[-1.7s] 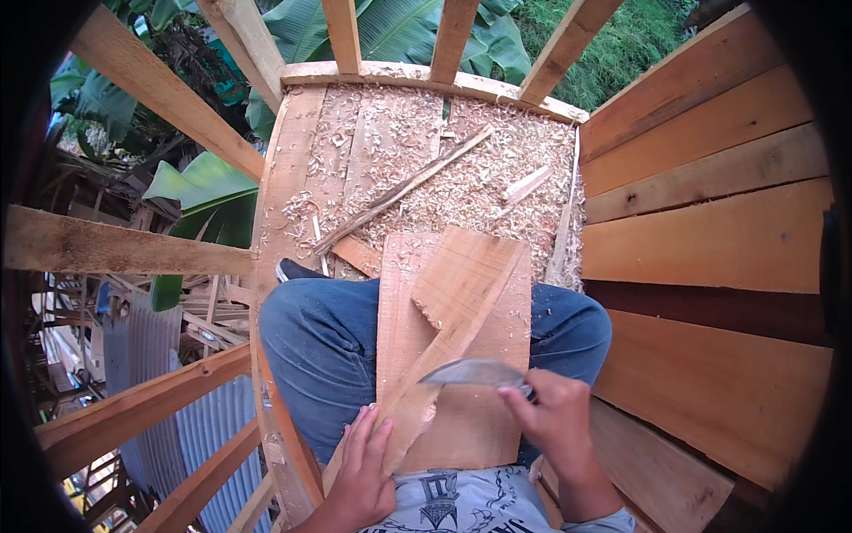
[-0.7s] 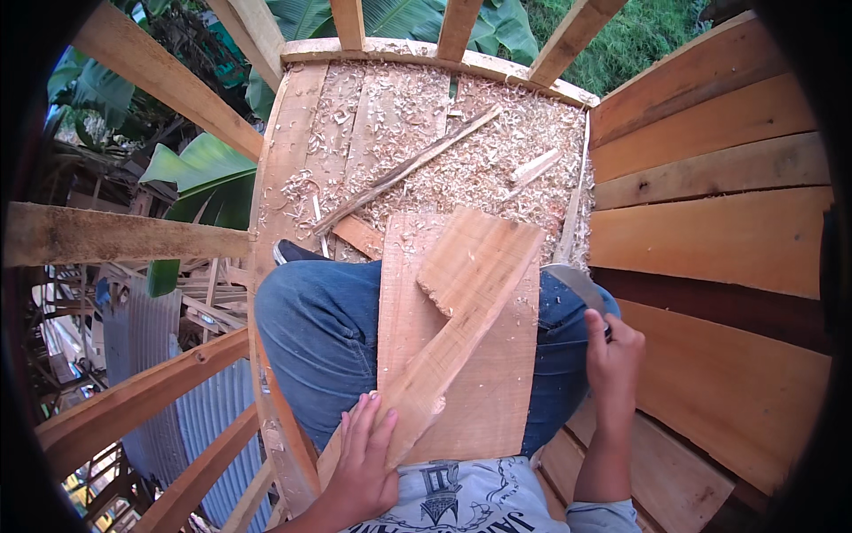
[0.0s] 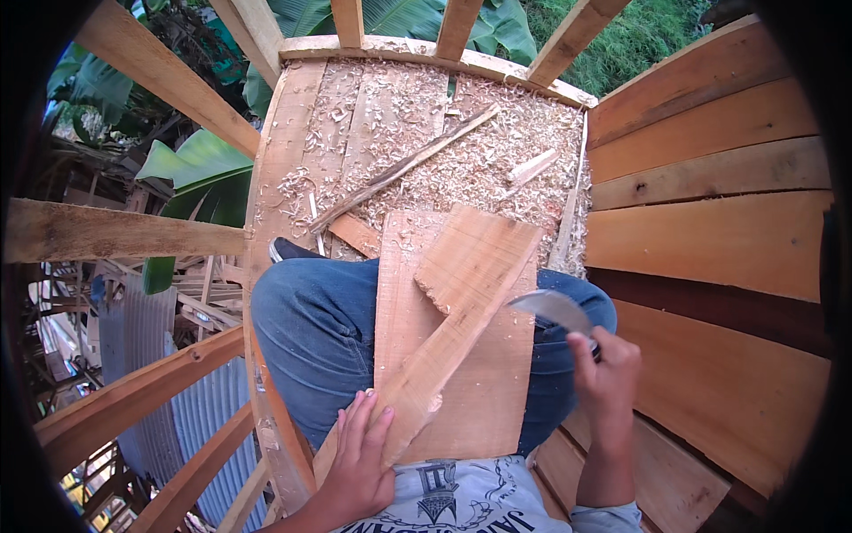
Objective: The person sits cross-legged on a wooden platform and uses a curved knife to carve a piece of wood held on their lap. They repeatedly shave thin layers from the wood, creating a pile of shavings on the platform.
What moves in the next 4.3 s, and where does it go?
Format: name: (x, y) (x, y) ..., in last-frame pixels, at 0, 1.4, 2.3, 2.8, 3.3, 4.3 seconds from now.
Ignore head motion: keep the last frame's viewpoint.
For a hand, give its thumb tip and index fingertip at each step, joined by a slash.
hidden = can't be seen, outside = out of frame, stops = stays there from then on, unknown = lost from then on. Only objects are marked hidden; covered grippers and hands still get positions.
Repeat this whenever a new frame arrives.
curved knife: (562, 310) (484, 361) (476, 328) (452, 335) (409, 370) (409, 375)
notched wooden workpiece: (445, 346) (446, 349) (414, 338) (405, 333) (392, 336) (386, 334)
left hand: (382, 465)/(389, 410) (382, 467)/(389, 410) (368, 470)/(367, 402) (365, 470)/(365, 398) (357, 467)/(351, 395) (356, 464)/(348, 391)
right hand: (565, 333)/(589, 355) (489, 378)/(526, 382) (490, 346)/(518, 354) (469, 351)/(498, 357) (439, 374)/(473, 373) (448, 367)/(468, 363)

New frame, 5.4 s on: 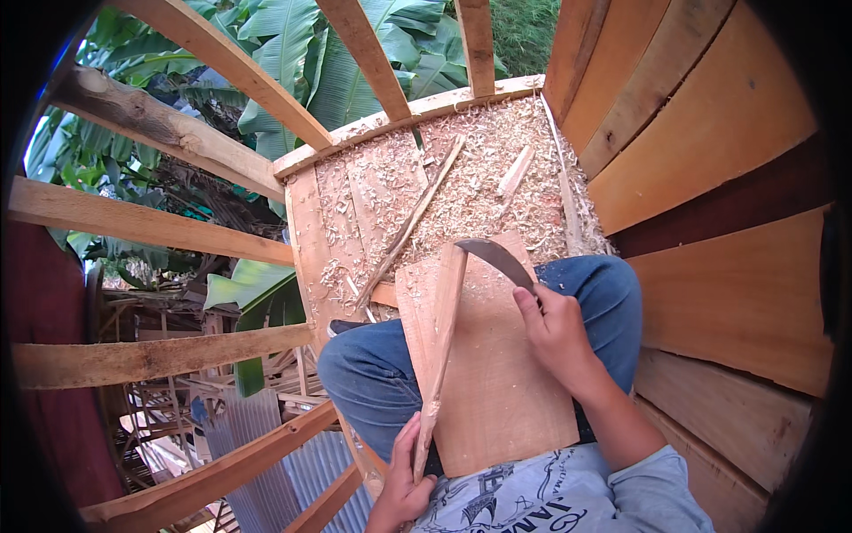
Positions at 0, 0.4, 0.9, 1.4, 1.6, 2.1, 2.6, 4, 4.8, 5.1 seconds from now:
curved knife: (509, 264) (458, 369) (464, 365) (477, 339) (462, 384) (469, 370) (486, 331) (465, 375) (464, 370) (452, 375)
notched wooden workpiece: (441, 362) (439, 363) (447, 364) (453, 360) (455, 359) (456, 360) (456, 362) (459, 360) (457, 359) (451, 360)
right hand: (509, 302)/(521, 316) (490, 390)/(497, 369) (502, 376)/(503, 355) (504, 365)/(505, 341) (505, 378)/(504, 355) (504, 372)/(506, 348) (510, 357)/(510, 333) (499, 374)/(502, 353) (502, 364)/(501, 345) (495, 358)/(496, 337)

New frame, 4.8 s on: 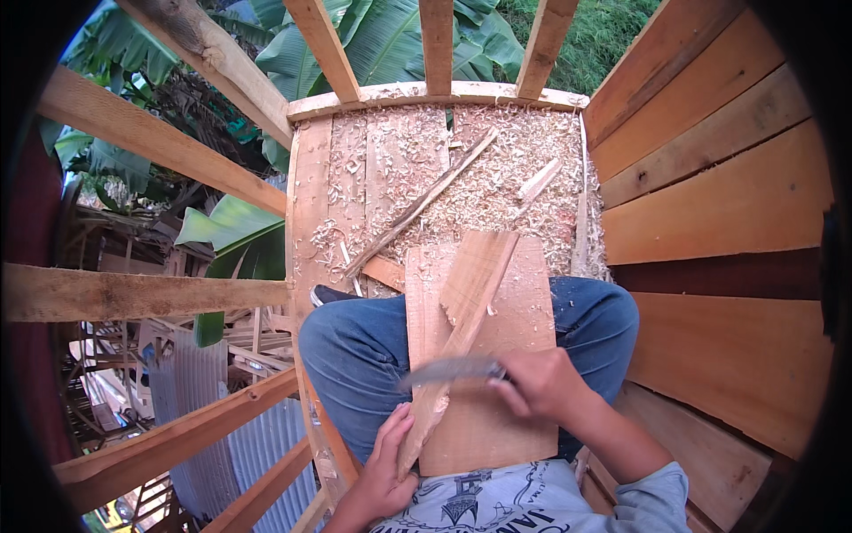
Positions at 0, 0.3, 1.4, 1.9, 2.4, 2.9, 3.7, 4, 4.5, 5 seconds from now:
curved knife: (462, 368) (450, 372) (485, 321) (454, 388) (518, 306) (528, 293) (533, 296) (539, 291) (525, 302) (476, 399)
notched wooden workpiece: (451, 354) (445, 354) (453, 355) (455, 350) (466, 354) (470, 354) (478, 353) stops
right hand: (502, 369)/(505, 349) (498, 362)/(503, 340) (522, 335)/(533, 322) (498, 378)/(517, 368) (532, 337)/(544, 331) (523, 330)/(531, 319) (531, 326)/(554, 326) (528, 326)/(561, 320) (513, 334)/(553, 329) (505, 357)/(539, 344)

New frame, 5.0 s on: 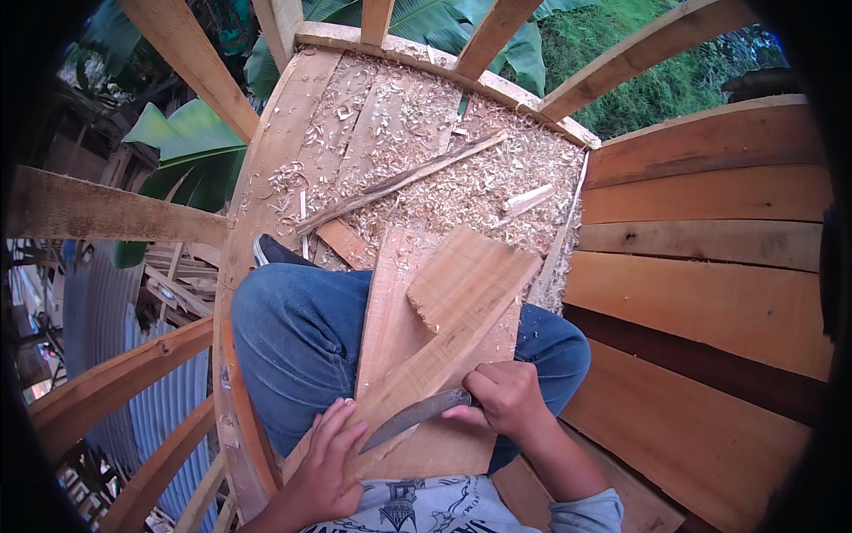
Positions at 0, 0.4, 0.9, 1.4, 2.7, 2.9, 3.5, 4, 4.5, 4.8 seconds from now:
curved knife: (423, 410) (528, 287) (444, 380) (464, 361) (546, 285) (616, 271) (518, 308) (610, 234) (564, 246) (544, 244)
notched wooden workpiece: (437, 360) (433, 358) (423, 354) (428, 350) (435, 352) (441, 355) (437, 353) (435, 358) (418, 354) (389, 343)
left hand: (359, 481)/(362, 425) (351, 479)/(360, 425) (354, 477)/(358, 425) (359, 477)/(362, 422) (356, 478)/(363, 424) (356, 479)/(363, 426) (355, 479)/(363, 424) (356, 481)/(363, 428) (358, 472)/(362, 421) (337, 464)/(340, 410)
right hand: (465, 375)/(498, 368) (527, 315)/(536, 340) (455, 393)/(483, 401) (472, 375)/(518, 380) (553, 297)/(574, 318) (603, 293)/(601, 328) (514, 323)/(554, 331) (603, 257)/(605, 292) (560, 270)/(570, 282) (553, 281)/(567, 281)

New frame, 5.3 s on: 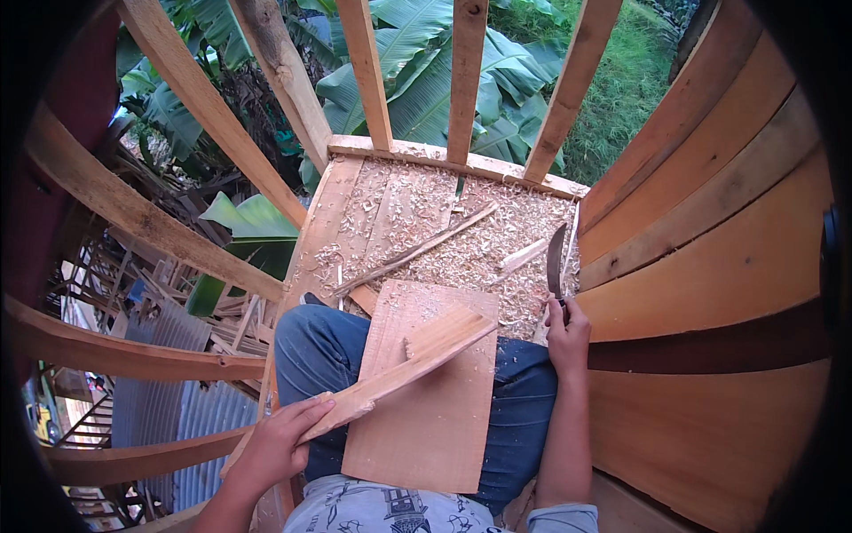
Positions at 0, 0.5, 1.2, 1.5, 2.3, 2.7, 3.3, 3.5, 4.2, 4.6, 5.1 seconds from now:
curved knife: (555, 269) (498, 350) (500, 347) (493, 349) (464, 403) (439, 407) (448, 403) (487, 379) (512, 374) (473, 386) (455, 395)
notched wooden workpiece: (387, 382) (382, 390) (397, 397) (395, 397) (403, 397) stops
left hand: (304, 440)/(332, 403) (313, 437)/(335, 404) (313, 446)/(338, 411) (312, 447)/(338, 410) (322, 464)/(343, 415) (331, 467)/(349, 417) stops
right hand: (555, 301)/(551, 309) (501, 385)/(494, 403) (501, 387)/(496, 404) (489, 395)/(488, 406) (466, 433)/(479, 431) (449, 428)/(474, 435) (455, 426)/(481, 436) (495, 403)/(514, 419) (509, 399)/(526, 417) (483, 402)/(506, 415) (466, 407)/(495, 419)

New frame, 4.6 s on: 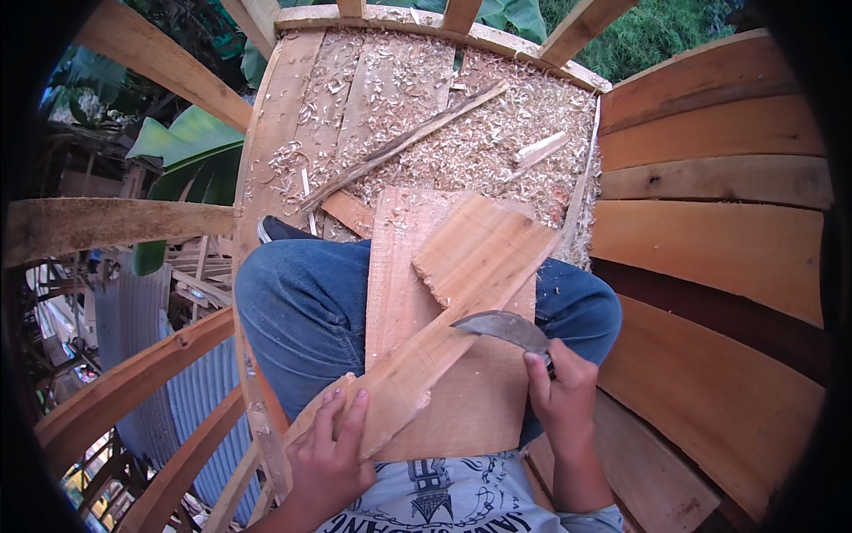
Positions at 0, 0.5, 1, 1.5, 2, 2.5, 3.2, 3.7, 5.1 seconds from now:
curved knife: (511, 329) (490, 342) (476, 345) (478, 337) (509, 284) (497, 285) (508, 269) (455, 310) (499, 303)
notched wooden workpiece: (430, 352) (429, 346) (421, 345) (420, 343) (418, 335) (421, 331) (423, 324) (405, 325) (423, 330)
left hand: (354, 452)/(363, 395) (356, 453)/(360, 394) (357, 442)/(357, 394) (356, 445)/(355, 395) (356, 440)/(354, 391) (348, 437)/(354, 391) (351, 434)/(355, 388) stops
right hand: (528, 352)/(552, 364) (508, 360)/(541, 371) (492, 370)/(525, 375) (502, 346)/(538, 354) (511, 321)/(545, 332) (499, 319)/(534, 327) (517, 287)/(545, 303) (485, 319)/(520, 320) (515, 324)/(557, 339)

